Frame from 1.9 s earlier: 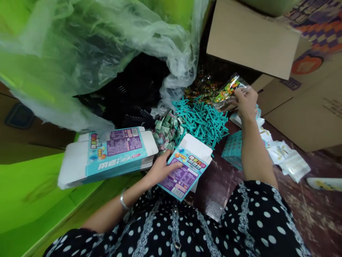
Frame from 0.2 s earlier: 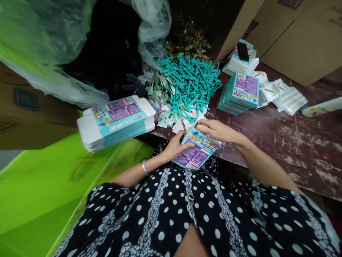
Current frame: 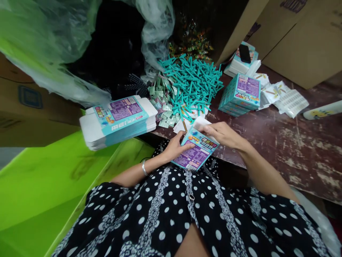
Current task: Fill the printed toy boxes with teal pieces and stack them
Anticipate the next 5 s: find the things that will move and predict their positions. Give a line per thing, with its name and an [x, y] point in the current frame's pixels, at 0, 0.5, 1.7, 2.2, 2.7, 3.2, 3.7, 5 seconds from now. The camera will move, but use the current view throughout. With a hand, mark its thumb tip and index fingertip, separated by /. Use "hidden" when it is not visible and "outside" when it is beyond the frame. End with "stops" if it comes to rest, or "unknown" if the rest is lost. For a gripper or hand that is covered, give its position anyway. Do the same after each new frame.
teal and purple printed toy box: [196, 150] [193, 148] [196, 153] [194, 157] [278, 98] [267, 120] [258, 107] [255, 113]
left hand: [195, 144]/[188, 137] [190, 144]/[187, 123] [198, 131]/[197, 134] [196, 143]/[200, 141] [145, 119]/[141, 113] stops
right hand: [199, 127]/[202, 137] [215, 134]/[213, 130] [207, 137]/[201, 133] [203, 146]/[197, 139] [289, 110]/[310, 106] [268, 128]/[275, 132] [256, 114]/[262, 116] [268, 112]/[267, 104]

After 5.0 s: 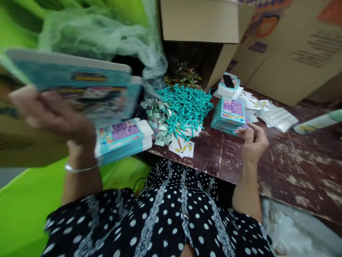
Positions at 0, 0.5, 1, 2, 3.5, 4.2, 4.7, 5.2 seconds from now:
teal and purple printed toy box: hidden hidden [160, 173] [183, 164] [181, 141] [147, 177] [144, 175] [154, 167]
white illustrated instruction card: [182, 148] [182, 148] [182, 148] hidden hidden [179, 147] [180, 147] [174, 152]
right hand: [247, 129]/[247, 122] [182, 155]/[185, 138] [190, 183]/[184, 180] [201, 146]/[199, 148] [204, 160]/[205, 146] [182, 154]/[184, 150] [180, 151]/[181, 150] [182, 149]/[184, 153]

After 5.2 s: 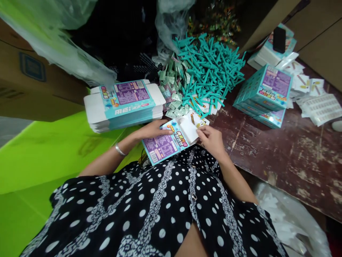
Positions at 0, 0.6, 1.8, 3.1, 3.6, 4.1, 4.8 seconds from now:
teal and purple printed toy box: [168, 142] [166, 143] [168, 137] [190, 133] [183, 131] [185, 124] [202, 127]
clear bag of colorful beads: hidden hidden hidden hidden hidden [222, 20] [224, 110]
teal plastic stick: hidden hidden [172, 53] [206, 113] hidden hidden hidden
small pale green sachet: hidden [176, 105] [160, 57] hidden hidden hidden hidden
left hand: [173, 133]/[171, 130] [170, 134]/[169, 130] [170, 127]/[168, 125] [191, 123]/[185, 119] [187, 121]/[182, 119] [187, 115]/[182, 115] [201, 119]/[194, 116]
right hand: [200, 127]/[200, 132] [178, 106]/[176, 106] [162, 60]/[168, 62] [203, 110]/[206, 110] [220, 41]/[217, 41] [222, 22]/[219, 23] [229, 109]/[232, 106]

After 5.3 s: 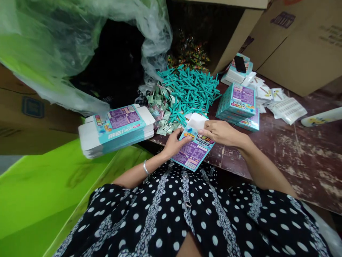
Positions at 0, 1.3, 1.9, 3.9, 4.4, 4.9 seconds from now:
teal and purple printed toy box: [194, 145] [201, 165] [204, 167] [259, 117] stops
teal and purple printed toy box: [118, 125] [118, 125] [118, 125] [195, 147] [169, 157] [174, 154]
left hand: [193, 136]/[187, 134] [204, 146]/[204, 145] [206, 158]/[215, 149] unknown
right hand: [199, 129]/[205, 136] [212, 153]/[205, 144] [214, 160]/[212, 153] [227, 156]/[231, 142] [210, 184]/[204, 172] [204, 197]/[202, 185]

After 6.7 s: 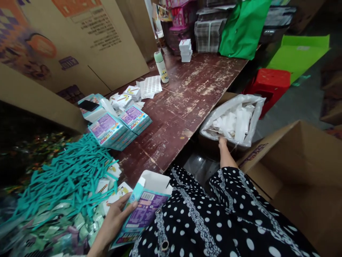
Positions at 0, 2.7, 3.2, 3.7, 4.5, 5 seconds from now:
teal and purple printed toy box: [143, 210] hidden hidden [144, 201] [134, 217] [126, 214]
plastic-lined carton of white scraps: [233, 121] hidden hidden [220, 117] [217, 123] [217, 123]
large empty cardboard carton: [297, 186] [297, 186] [297, 186] [297, 186] [276, 171] [270, 165]

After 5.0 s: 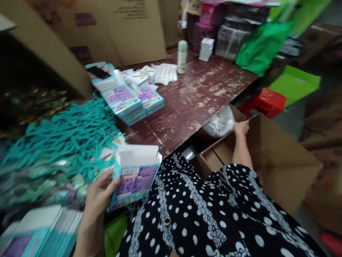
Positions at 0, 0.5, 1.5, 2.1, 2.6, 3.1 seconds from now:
teal and purple printed toy box: [135, 178] [121, 173] [56, 253] [57, 256] [73, 245] [101, 223]
white illustrated instruction card: hidden hidden [120, 168] [121, 168] [106, 147] hidden
large empty cardboard carton: [262, 164] [214, 184] hidden hidden hidden hidden
left hand: [124, 173]/[121, 167] [100, 191]/[103, 177] outside/[47, 235] outside/[43, 241] [53, 243]/[65, 224] [84, 218]/[91, 204]
right hand: [235, 122]/[239, 119] [144, 151]/[134, 136] [128, 177]/[125, 171] [126, 176]/[123, 170] [110, 145]/[115, 143] [84, 172]/[87, 174]

